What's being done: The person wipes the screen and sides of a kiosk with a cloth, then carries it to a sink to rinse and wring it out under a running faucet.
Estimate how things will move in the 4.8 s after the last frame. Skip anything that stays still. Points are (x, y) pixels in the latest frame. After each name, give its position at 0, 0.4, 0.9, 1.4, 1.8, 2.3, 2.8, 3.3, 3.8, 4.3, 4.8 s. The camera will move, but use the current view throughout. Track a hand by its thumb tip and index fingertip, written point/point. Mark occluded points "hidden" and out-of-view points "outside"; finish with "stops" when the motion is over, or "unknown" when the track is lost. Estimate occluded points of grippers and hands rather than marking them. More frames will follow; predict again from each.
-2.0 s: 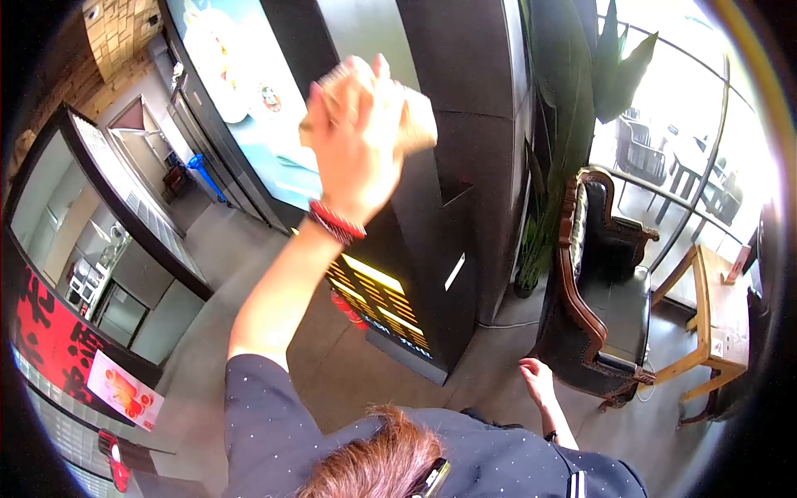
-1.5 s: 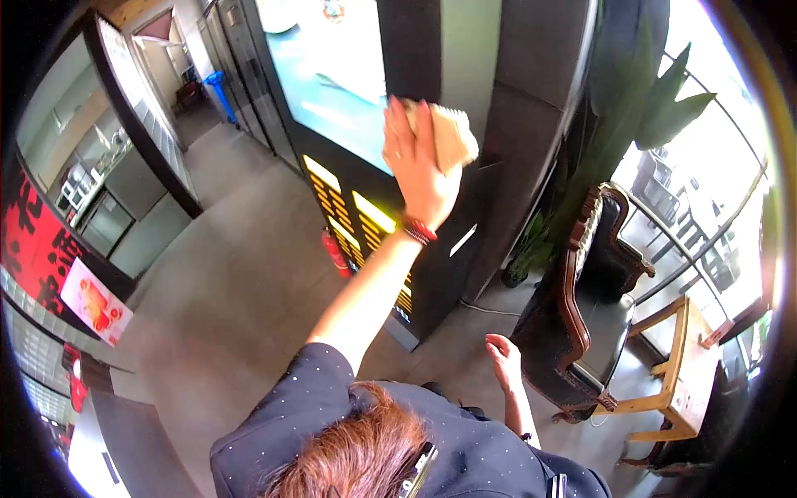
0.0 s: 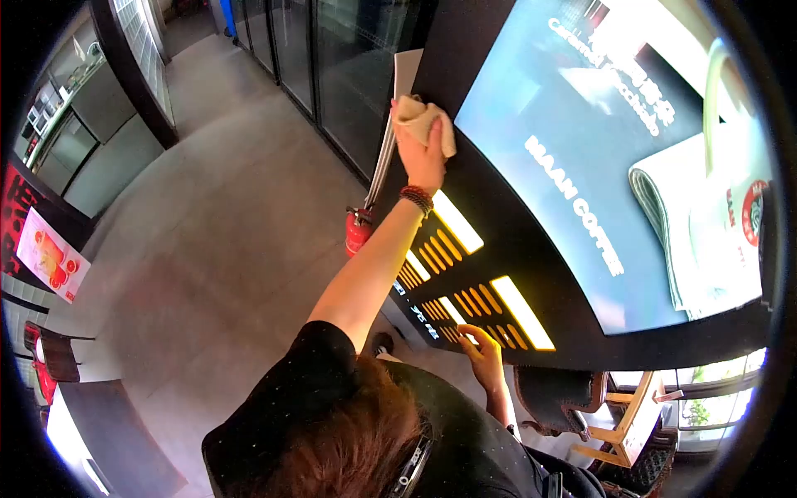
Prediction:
beige cleaning cloth: (422, 123) (395, 118) (405, 130) (460, 39) (459, 102) (454, 16) hidden outside (436, 81) (491, 71) (484, 81)
left hand: (440, 123)/(411, 106) (398, 99)/(408, 117) (408, 118)/(419, 131) (452, 39)/(472, 33) (460, 100)/(468, 107) (445, 28)/(468, 3) unknown
right hand: (463, 339)/(463, 327) (444, 244)/(438, 231) (441, 131)/(440, 122) (401, 84)/(434, 59) (413, 94)/(432, 65) (419, 85)/(450, 76) (418, 77)/(431, 54) (413, 70)/(431, 53) (400, 51)/(431, 52) (404, 52)/(427, 45) (408, 55)/(425, 52)

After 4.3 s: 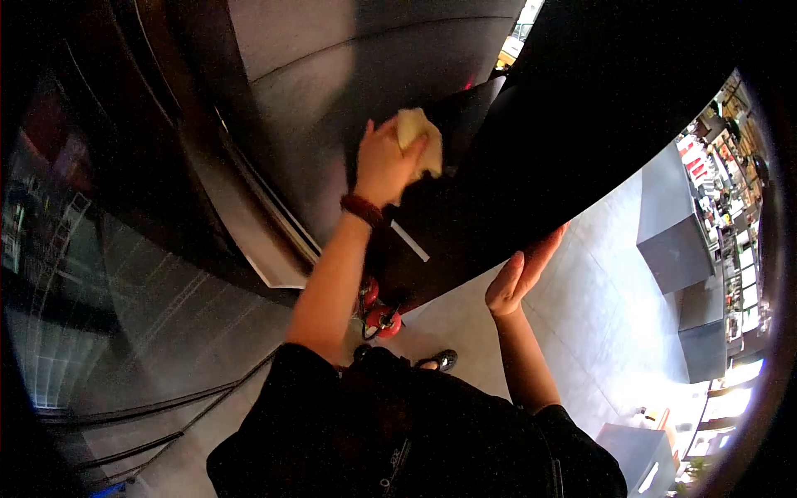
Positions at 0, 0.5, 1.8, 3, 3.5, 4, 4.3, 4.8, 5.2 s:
beige cleaning cloth: (417, 141) (436, 157) (500, 124) (435, 174) (366, 164) (434, 155) (427, 203) (380, 160) (396, 187)
left hand: (421, 136)/(411, 128) (449, 163)/(457, 147) (497, 135)/(515, 113) (456, 182)/(441, 145) (371, 160)/(366, 156) (447, 159)/(439, 145) (451, 206)/(447, 197) (406, 168)/(401, 163) (454, 231)/(448, 224)
right hand: (521, 254)/(562, 223) (515, 250)/(566, 227) (506, 237)/(568, 231) (502, 236)/(565, 225) (507, 241)/(565, 224) (497, 214)/(548, 198) (483, 206)/(526, 188) (481, 208)/(520, 187) (485, 216)/(520, 187)

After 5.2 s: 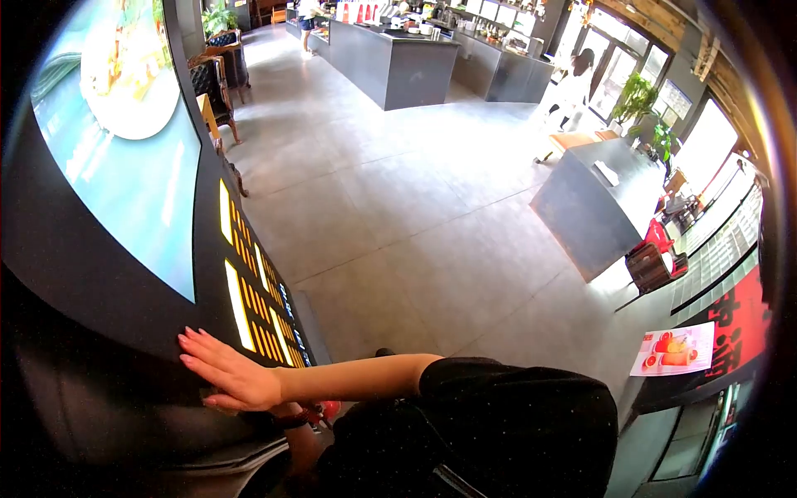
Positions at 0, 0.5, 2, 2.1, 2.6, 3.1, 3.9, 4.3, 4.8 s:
beige cleaning cloth: (183, 409) (221, 404) (167, 350) (166, 348) (207, 367) (242, 374) (257, 377) stops
left hand: (242, 375)/(236, 370) (227, 377)/(221, 373) (185, 324)/(140, 327) (184, 324)/(141, 325) (222, 347)/(200, 343) (257, 365)/(242, 355) (276, 375)/(257, 360) stops
right hand: (211, 400)/(183, 355) (265, 399)/(243, 354) (299, 376)/(287, 344) (299, 377)/(287, 346) (304, 375)/(291, 346) (311, 372)/(300, 345) (323, 377)/(311, 361) stops

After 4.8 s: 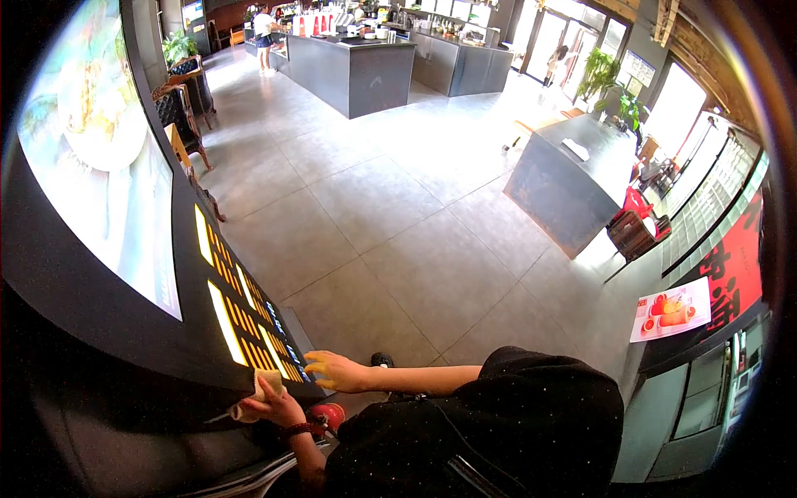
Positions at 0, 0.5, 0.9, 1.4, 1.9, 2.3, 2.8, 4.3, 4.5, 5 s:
beige cleaning cloth: (259, 393) (264, 396) (227, 411) (159, 434) (177, 434) (220, 424) (246, 417) (286, 402) (294, 382) (288, 406)
left hand: (277, 389)/(256, 376) (281, 391)/(262, 379) (233, 400)/(224, 398) (158, 426)/(149, 426) (176, 425)/(173, 420) (217, 416)/(217, 409) (234, 400)/(243, 381) (261, 385)/(272, 374) (268, 381)/(280, 370) (251, 399)/(261, 388)
right hand: (318, 383)/(305, 371) (319, 381)/(305, 368) (310, 383)/(297, 369) (301, 394)/(286, 382) (301, 400)/(288, 388) (312, 394)/(299, 383) (304, 370)/(290, 360) (344, 350)/(334, 338) unknown

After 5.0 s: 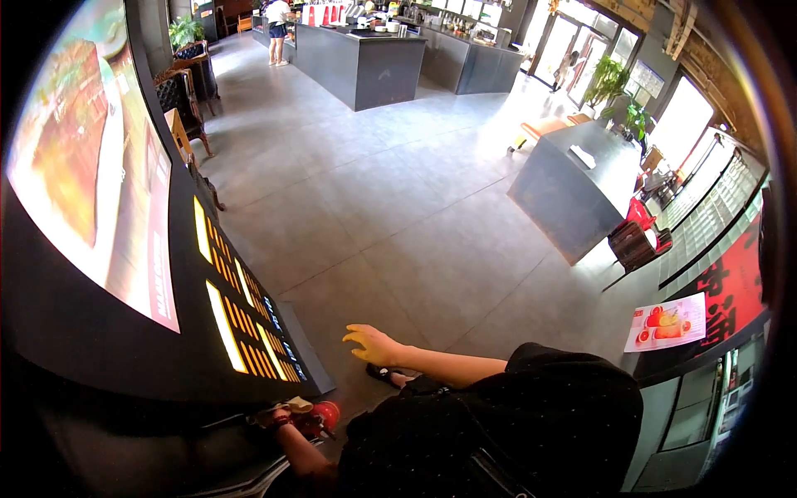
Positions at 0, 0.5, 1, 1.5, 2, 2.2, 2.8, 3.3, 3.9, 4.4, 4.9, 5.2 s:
beige cleaning cloth: (286, 410) (242, 422) (284, 389) (253, 397) (281, 431) (404, 473) (596, 451) (626, 480) outside outside hidden hidden
left hand: (249, 402)/(259, 390) (236, 405)/(243, 391) (259, 399)/(260, 384) (240, 409)/(234, 392) (278, 472)/(255, 452) outside (620, 446)/(608, 458) (640, 469)/(630, 481) (638, 488)/(633, 496) unknown
right hand: (354, 354)/(344, 341) (352, 349)/(343, 337) (338, 345)/(325, 337) (342, 335)/(329, 331) (350, 344)/(339, 346) (358, 386)/(358, 406) (578, 465)/(576, 467) (621, 495)/(617, 493) outside unknown

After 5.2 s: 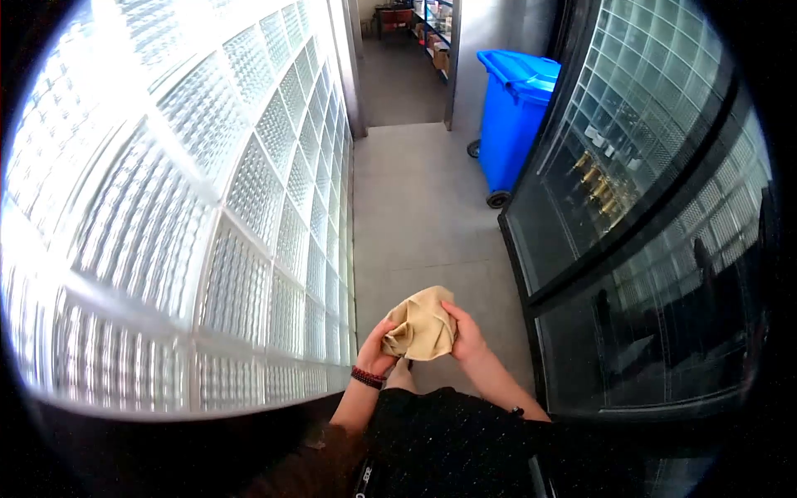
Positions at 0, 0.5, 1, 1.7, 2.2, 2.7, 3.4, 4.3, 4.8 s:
beige cleaning cloth: (420, 325) (427, 181) (412, 102) (394, 51) (403, 43) (400, 37) (382, 25) (340, 25) (313, 30)
left hand: (393, 320)/(404, 311) (411, 166)/(421, 163) (399, 96)/(405, 95) (388, 45)/(392, 45) (398, 33)/(402, 34) (391, 33)/(393, 34) (372, 24)/(373, 24) (334, 24)/(335, 24) (307, 29)/(307, 29)
right hand: (444, 301)/(429, 301) (445, 173)/(434, 175) (421, 95)/(415, 99) (402, 49)/(401, 53) (409, 46)/(405, 47) (409, 38)/(404, 38) (390, 23)/(387, 24) (343, 25)/(340, 26) (313, 30)/(312, 31)

